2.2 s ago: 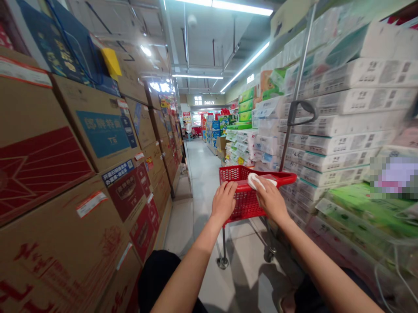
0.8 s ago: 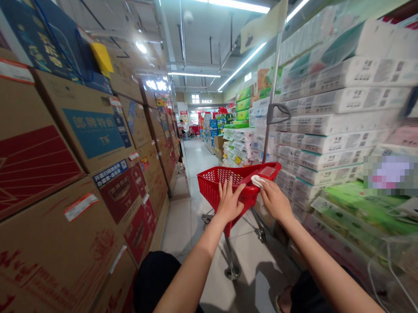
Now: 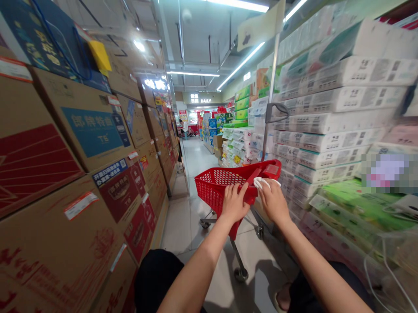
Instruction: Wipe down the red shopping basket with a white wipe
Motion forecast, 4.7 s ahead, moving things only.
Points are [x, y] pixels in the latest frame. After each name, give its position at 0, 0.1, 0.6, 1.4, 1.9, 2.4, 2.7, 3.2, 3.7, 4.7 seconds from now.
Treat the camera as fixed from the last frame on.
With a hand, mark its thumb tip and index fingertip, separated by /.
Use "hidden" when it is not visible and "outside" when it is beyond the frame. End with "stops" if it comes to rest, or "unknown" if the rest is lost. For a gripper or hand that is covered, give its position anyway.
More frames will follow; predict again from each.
white wipe: [264, 183] [267, 185] [270, 187] [289, 183] [285, 182] [277, 189] [268, 204] [267, 204] [267, 206] [263, 202]
left hand: [245, 203]/[247, 184] [245, 203]/[246, 184] [245, 207]/[251, 187] [249, 213]/[253, 190] [250, 212]/[255, 192] [253, 213]/[256, 192] [253, 212]/[256, 191] [253, 210]/[257, 190] [255, 212]/[258, 190] [252, 212]/[254, 191]
right hand: [261, 191]/[257, 180] [264, 191]/[259, 180] [265, 199]/[257, 185] [281, 192]/[279, 178] [281, 194]/[277, 180] [269, 201]/[274, 187] [260, 212]/[263, 199] [260, 212]/[266, 200] [260, 213]/[267, 201] [258, 210]/[263, 198]

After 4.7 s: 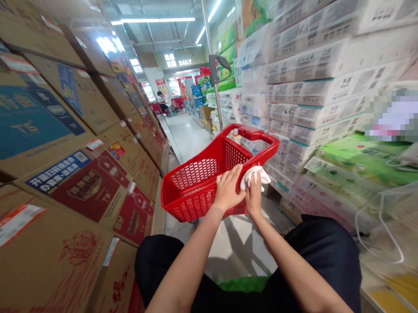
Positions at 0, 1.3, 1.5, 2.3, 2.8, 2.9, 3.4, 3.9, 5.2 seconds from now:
white wipe: [255, 176] [263, 159] [256, 176] [277, 150] [276, 147] [264, 157] [261, 162] [256, 162] [241, 171]
left hand: [243, 190]/[243, 166] [244, 190]/[245, 166] [245, 189]/[245, 165] [247, 191]/[247, 166] [249, 190]/[249, 165] [250, 189]/[249, 166] [250, 189]/[248, 166] [240, 185]/[243, 167] [232, 195]/[233, 177]
right hand: [250, 185]/[254, 171] [255, 172]/[264, 158] [249, 188]/[249, 175] [268, 166]/[267, 149] [269, 162]/[262, 147] [261, 169]/[254, 155] [256, 178]/[252, 161] [258, 173]/[249, 159] [245, 176]/[237, 166]

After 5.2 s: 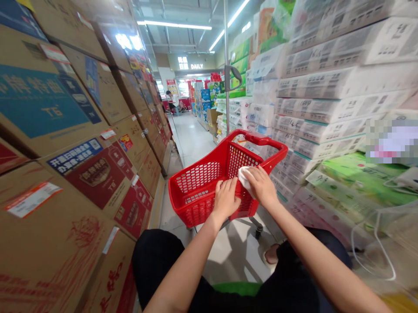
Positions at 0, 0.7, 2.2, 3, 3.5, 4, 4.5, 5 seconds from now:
red shopping basket cart: [219, 183] [224, 180] [229, 182] stops
white wipe: [247, 175] [252, 175] [254, 179] [270, 172] [262, 175] [269, 173] stops
left hand: [236, 197]/[238, 179] [240, 197]/[241, 177] [245, 201]/[246, 181] [246, 201]/[247, 180] [245, 201]/[247, 181] [246, 202]/[247, 181] [245, 200]/[246, 180] [231, 202]/[232, 183]
right hand: [251, 180]/[244, 170] [251, 185]/[245, 172] [263, 191]/[250, 174] [273, 184]/[265, 166] [256, 186]/[251, 171] [266, 184]/[257, 170] [267, 182]/[258, 170] [270, 180]/[261, 167]

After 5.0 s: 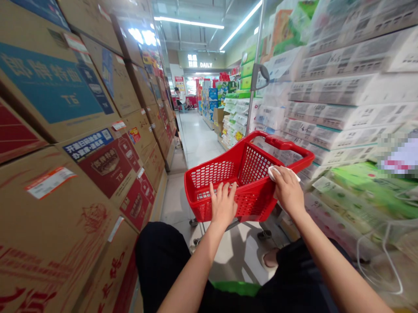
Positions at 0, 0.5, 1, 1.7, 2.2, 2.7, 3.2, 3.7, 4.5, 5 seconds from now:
white wipe: [280, 174] [266, 178] [258, 181] [270, 176] [270, 177] [269, 177] [263, 179] [264, 179] [252, 185] [257, 183]
right hand: [278, 183]/[270, 169] [267, 187]/[257, 175] [264, 190]/[253, 177] [271, 187]/[261, 173] [273, 186]/[263, 173] [272, 186]/[262, 173] [266, 188]/[256, 176] [266, 189]/[256, 176] [255, 194]/[248, 181] [261, 192]/[252, 180]

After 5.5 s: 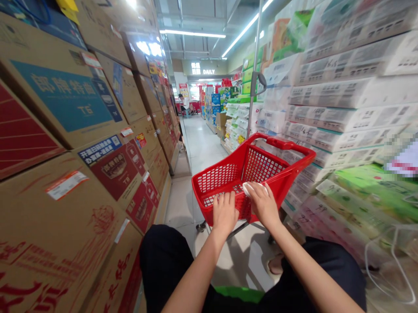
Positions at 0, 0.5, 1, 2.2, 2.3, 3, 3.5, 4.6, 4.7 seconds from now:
white wipe: [250, 189] [255, 186] [257, 186] [253, 189] [243, 194] [245, 190] [240, 194] [250, 192] [255, 188]
left hand: [234, 209]/[234, 193] [235, 209]/[236, 194] [236, 209]/[236, 194] [237, 208]/[239, 195] [235, 208]/[238, 195] [225, 204]/[227, 195] [225, 205]/[227, 197] [235, 210]/[237, 196] [235, 210]/[238, 196]
right hand: [255, 198]/[245, 186] [260, 196]/[249, 183] [262, 198]/[250, 183] [258, 198]/[247, 186] [251, 204]/[240, 191] [252, 200]/[240, 187] [249, 203]/[236, 189] [257, 200]/[246, 187] [261, 197]/[250, 183]

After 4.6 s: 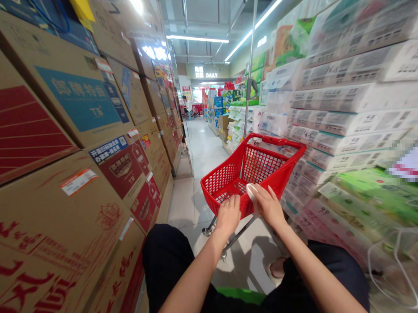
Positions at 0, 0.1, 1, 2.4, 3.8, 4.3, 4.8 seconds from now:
white wipe: [253, 192] [258, 189] [235, 197] [246, 192] [247, 206] [247, 209] [258, 206]
left hand: [238, 210]/[240, 196] [238, 210]/[240, 196] [230, 206]/[231, 199] [231, 207]/[231, 204] [245, 216]/[241, 200] [237, 213]/[233, 205] [245, 218]/[244, 209]
right hand: [260, 201]/[249, 187] [263, 198]/[253, 184] [245, 206]/[234, 193] [252, 200]/[241, 187] [255, 213]/[243, 200] [252, 220]/[241, 205] [251, 218]/[247, 202]

